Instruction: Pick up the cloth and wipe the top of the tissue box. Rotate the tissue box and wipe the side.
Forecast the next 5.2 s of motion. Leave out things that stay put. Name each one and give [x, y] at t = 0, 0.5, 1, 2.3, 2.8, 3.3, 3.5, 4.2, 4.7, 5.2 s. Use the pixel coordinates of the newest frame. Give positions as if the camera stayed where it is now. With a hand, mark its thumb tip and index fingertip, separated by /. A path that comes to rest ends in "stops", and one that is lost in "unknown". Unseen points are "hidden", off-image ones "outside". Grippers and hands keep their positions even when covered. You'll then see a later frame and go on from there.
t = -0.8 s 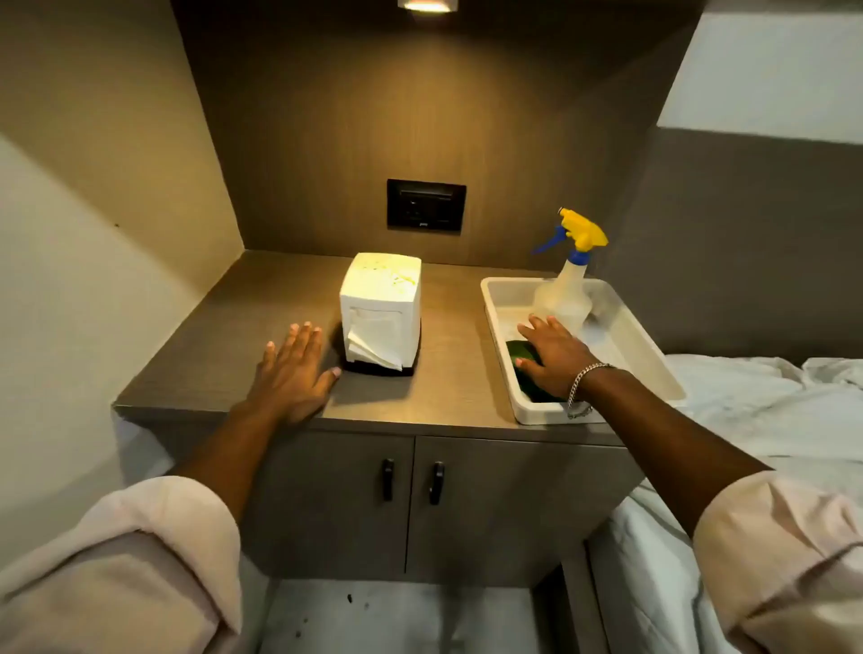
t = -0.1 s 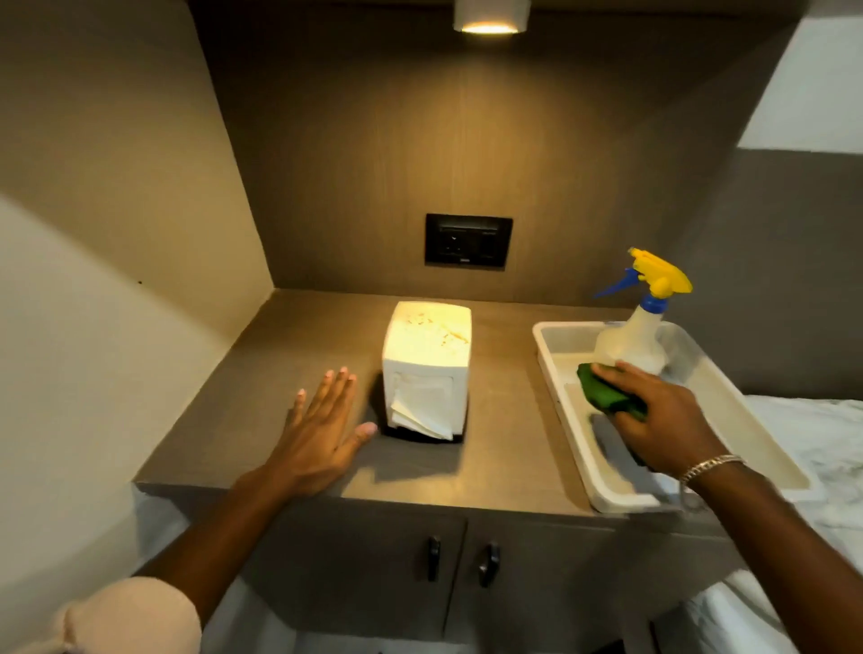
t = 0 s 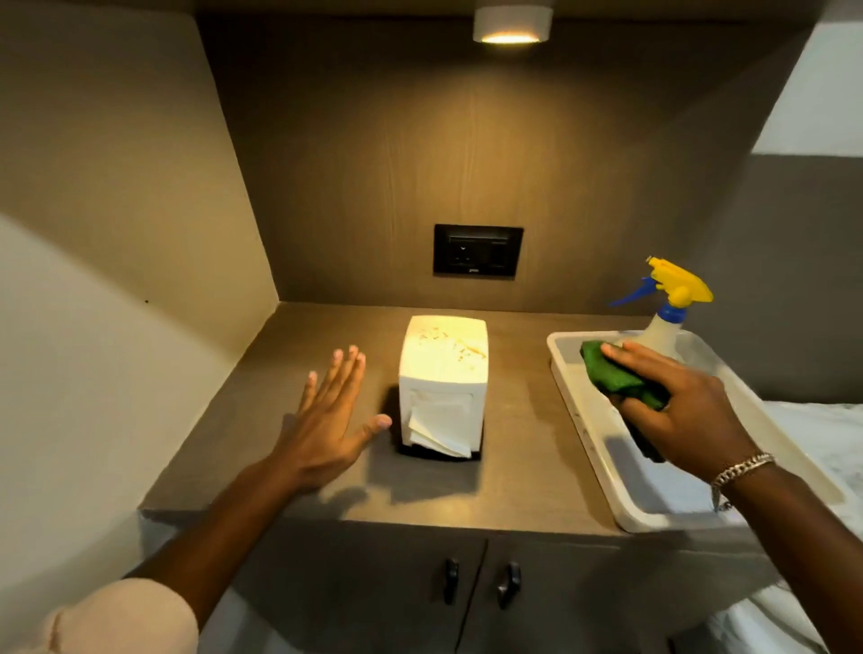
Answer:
green cloth: [623, 386] [469, 352] [431, 322] [511, 375] [518, 443] [503, 382] [508, 369] [500, 374] [472, 515] [532, 490]
left hand: [384, 413]/[360, 351] [407, 379]/[419, 299] [411, 386]/[429, 304] [433, 384]/[446, 307] [431, 397]/[480, 326] [463, 345]/[478, 310] [462, 344]/[477, 309] [457, 345]/[473, 309] [448, 384]/[468, 321] [480, 379]/[437, 326]
right hand: [617, 404]/[604, 348] [473, 375]/[456, 317] [420, 327]/[428, 311] [509, 356]/[506, 336] [513, 422]/[523, 394] [479, 385]/[491, 360] [490, 372]/[497, 355] [483, 380]/[490, 361] [491, 473]/[487, 443] [536, 440]/[534, 414]

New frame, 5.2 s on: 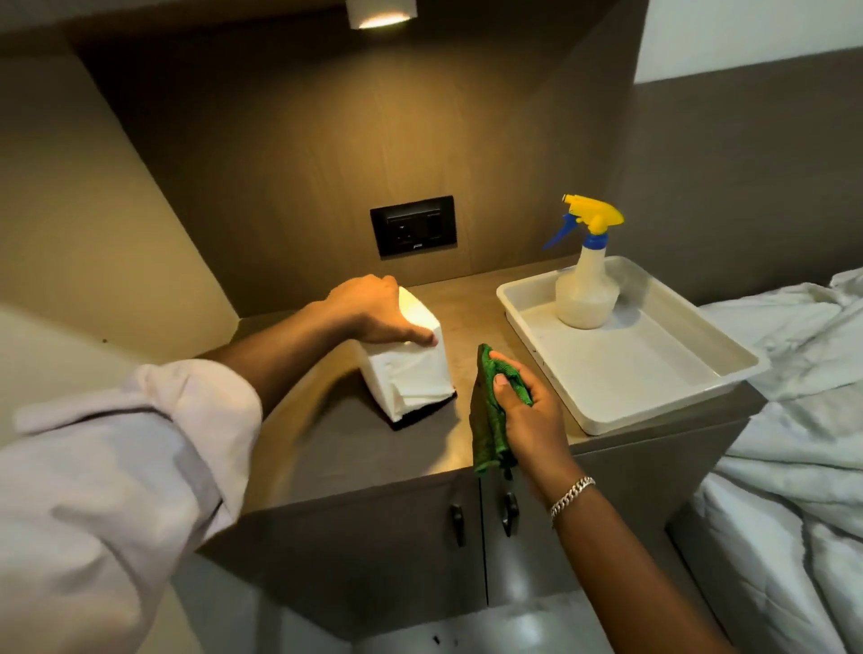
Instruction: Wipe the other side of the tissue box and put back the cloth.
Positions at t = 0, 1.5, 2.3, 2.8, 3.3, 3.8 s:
green cloth: [492, 410] [360, 389] [377, 363] [291, 417] [569, 339] [594, 370]
white tissue box: [405, 357] [409, 372] [404, 375] [409, 368] [409, 365] [424, 359]
left hand: [437, 336]/[391, 301] [425, 332]/[460, 308] [424, 333]/[459, 306] [408, 321]/[436, 303] [380, 334]/[382, 313] [437, 381]/[375, 362]
right hand: [496, 375]/[488, 353] [366, 402]/[421, 384] [406, 379]/[451, 356] [338, 438]/[371, 373] [587, 363]/[553, 325] [466, 289]/[448, 285]

